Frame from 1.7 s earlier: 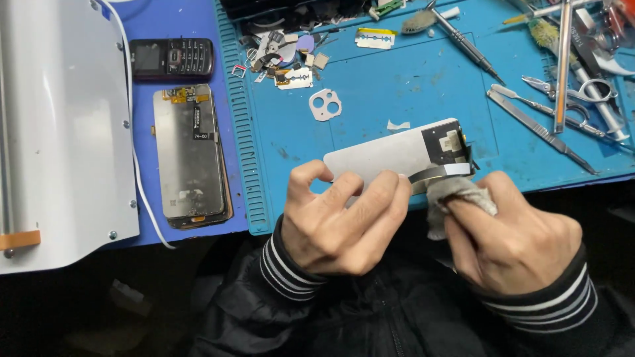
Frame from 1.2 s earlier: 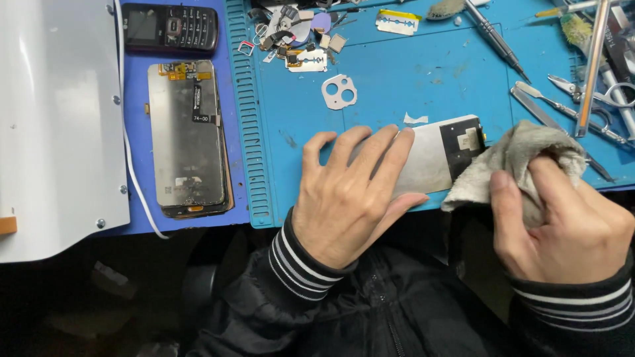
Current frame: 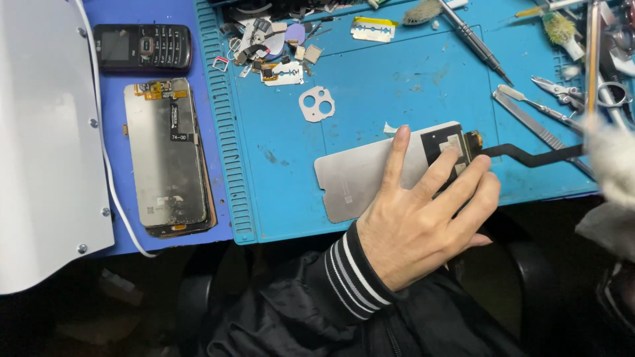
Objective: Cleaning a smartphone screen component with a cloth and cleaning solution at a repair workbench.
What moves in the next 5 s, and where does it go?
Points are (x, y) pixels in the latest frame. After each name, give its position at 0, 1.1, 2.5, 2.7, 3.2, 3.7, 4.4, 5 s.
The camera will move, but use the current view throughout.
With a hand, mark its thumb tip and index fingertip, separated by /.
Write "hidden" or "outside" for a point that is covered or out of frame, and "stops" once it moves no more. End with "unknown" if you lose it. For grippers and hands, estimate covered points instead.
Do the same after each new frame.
stained white cleaning cloth: (610, 178) (432, 172) (427, 178) (416, 160) (443, 197) (422, 159) (433, 188) (428, 182)
left hand: (484, 245)/(490, 182) (410, 207)/(395, 134) (405, 214)/(383, 119) (407, 211)/(381, 120) (406, 208)/(383, 121) (411, 212)/(385, 125) (410, 212)/(388, 128) (406, 212)/(390, 131)
right hand: (546, 187)/(552, 171) (452, 198)/(434, 172) (451, 207)/(431, 178) (441, 203)/(416, 172) (454, 211)/(429, 184) (445, 203)/(430, 176) (457, 215)/(433, 190) (453, 214)/(430, 193)

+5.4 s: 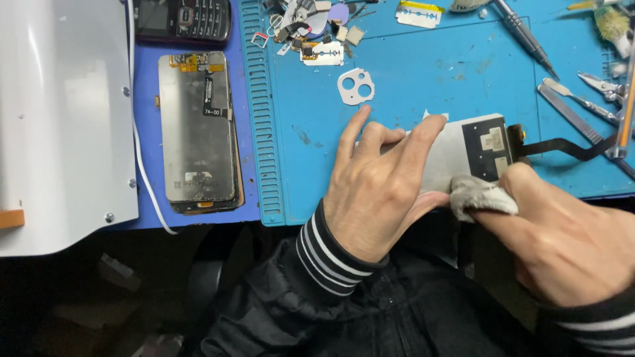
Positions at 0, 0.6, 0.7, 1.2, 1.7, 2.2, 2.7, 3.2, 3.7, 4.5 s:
silver-backed phone display with long black flex cable: (436, 160) (436, 160) (434, 156) (436, 160) (439, 162) (446, 177) (448, 173) (456, 168) (443, 170) (440, 167)
stained white cleaning cloth: (479, 197) (478, 199) (463, 170) (473, 197) (447, 146) (452, 190) (456, 140) (446, 185) (437, 134) (460, 167)
left hand: (439, 199)/(438, 112) (444, 198)/(440, 105) (441, 198)/(441, 104) (441, 200)/(443, 107) (442, 210)/(446, 103) (443, 213)/(451, 94) (443, 208)/(433, 124) (440, 210)/(421, 109) (440, 213)/(424, 120) (430, 208)/(415, 123)
right hand: (500, 210)/(468, 186) (500, 207)/(467, 185) (493, 202)/(455, 179) (497, 214)/(457, 187) (466, 193)/(444, 166) (470, 206)/(457, 187) (464, 175)/(453, 133) (460, 212)/(444, 187) (452, 187)/(444, 167) (483, 209)/(466, 191)

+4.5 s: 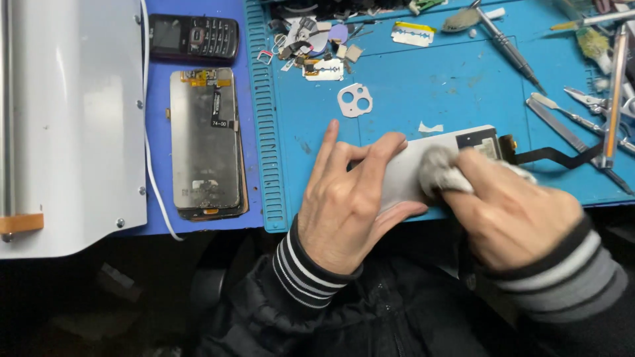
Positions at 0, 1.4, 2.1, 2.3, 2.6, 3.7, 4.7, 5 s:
silver-backed phone display with long black flex cable: (422, 172) (430, 186) (427, 184) (430, 183) (426, 181) (432, 180) stops
stained white cleaning cloth: (444, 173) (438, 198) (441, 162) (448, 184) (441, 191) (432, 157) (421, 177) (418, 172)
left hand: (417, 211)/(395, 132) (422, 228)/(396, 144) (424, 224)/(398, 141) (425, 225)/(398, 141) (420, 222)/(400, 140) (428, 225)/(400, 140) stops
right hand: (469, 211)/(452, 195) (460, 211)/(444, 193) (452, 193)/(438, 177) (460, 207)/(436, 189) (459, 210)/(445, 195) (452, 198)/(438, 177) (453, 202)/(442, 186) (448, 204)/(439, 183)

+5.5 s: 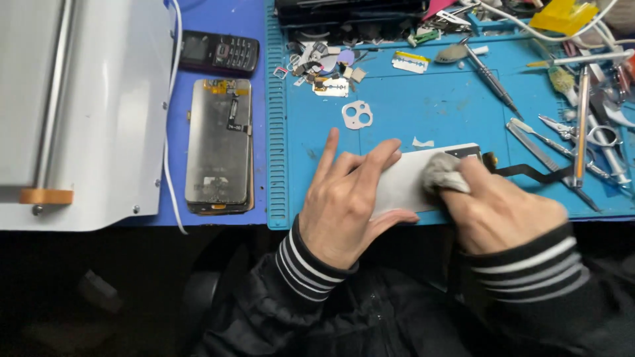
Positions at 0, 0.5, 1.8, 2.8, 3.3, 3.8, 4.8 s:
silver-backed phone display with long black flex cable: (414, 183) (399, 182) (403, 179) (399, 178) (404, 179) (402, 180) (411, 183)
stained white cleaning cloth: (444, 175) (437, 186) (412, 187) (416, 193) (418, 194) (421, 202) (474, 223)
left hand: (410, 222)/(390, 139) (403, 219)/(384, 130) (399, 216)/(384, 130) (402, 217)/(383, 130) (402, 217)/(384, 130) (404, 217)/(383, 129) (385, 223)/(378, 149)
right hand: (452, 209)/(438, 195) (440, 203)/(425, 188) (446, 220)/(421, 204) (435, 209)/(412, 194) (442, 216)/(416, 197) (443, 217)/(418, 200) (500, 263)/(469, 233)

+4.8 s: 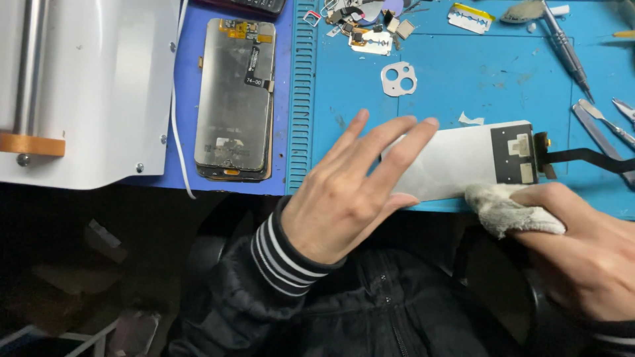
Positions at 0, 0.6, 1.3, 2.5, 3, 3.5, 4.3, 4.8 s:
silver-backed phone display with long black flex cable: (458, 163) (453, 167) (449, 164) (454, 166) (455, 166) (454, 163) (454, 166) (474, 161)
stained white cleaning cloth: (508, 210) (474, 205) (467, 207) (454, 204) (451, 204) (451, 203) (457, 213) (457, 210)
left hand: (413, 206)/(426, 117) (399, 198)/(400, 140) (400, 200)/(399, 139) (401, 201)/(400, 141) (401, 201)/(402, 140) (401, 199)/(401, 138) (400, 203)/(400, 141) (401, 196)/(407, 129)
right hand: (530, 257)/(500, 221) (483, 230)/(467, 209) (478, 231)/(454, 207) (472, 234)/(457, 213) (468, 233)/(458, 215) (464, 234)/(454, 216) (468, 240)/(458, 221) (463, 225)/(459, 209)

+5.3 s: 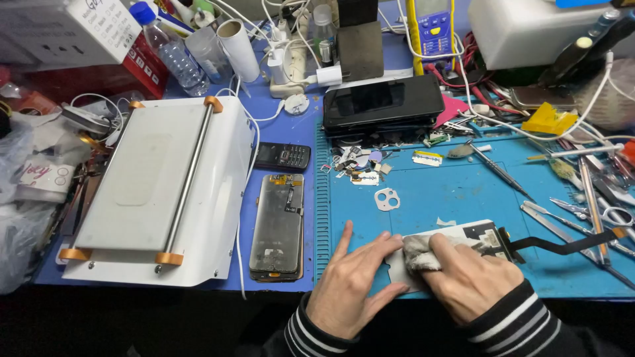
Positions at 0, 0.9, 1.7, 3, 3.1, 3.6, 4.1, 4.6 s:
silver-backed phone display with long black flex cable: (443, 258) (456, 256) (456, 259) (462, 256) (462, 257) (466, 256) (463, 254) (459, 250)
stained white cleaning cloth: (422, 253) (451, 287) (468, 275) (499, 273) (469, 283) (466, 294) (535, 300) (484, 289)
left hand: (403, 288)/(397, 241) (410, 287)/(402, 238) (403, 284)/(404, 242) (408, 282)/(412, 241) (409, 282)/(411, 241) (410, 280)/(413, 239) stops
right hand: (440, 287)/(428, 269) (461, 313)/(457, 298) (478, 306)/(470, 294) (493, 303)/(494, 292) (476, 316)/(481, 305) (486, 331)/(484, 316) (531, 327)/(531, 301) (482, 297)/(479, 269)

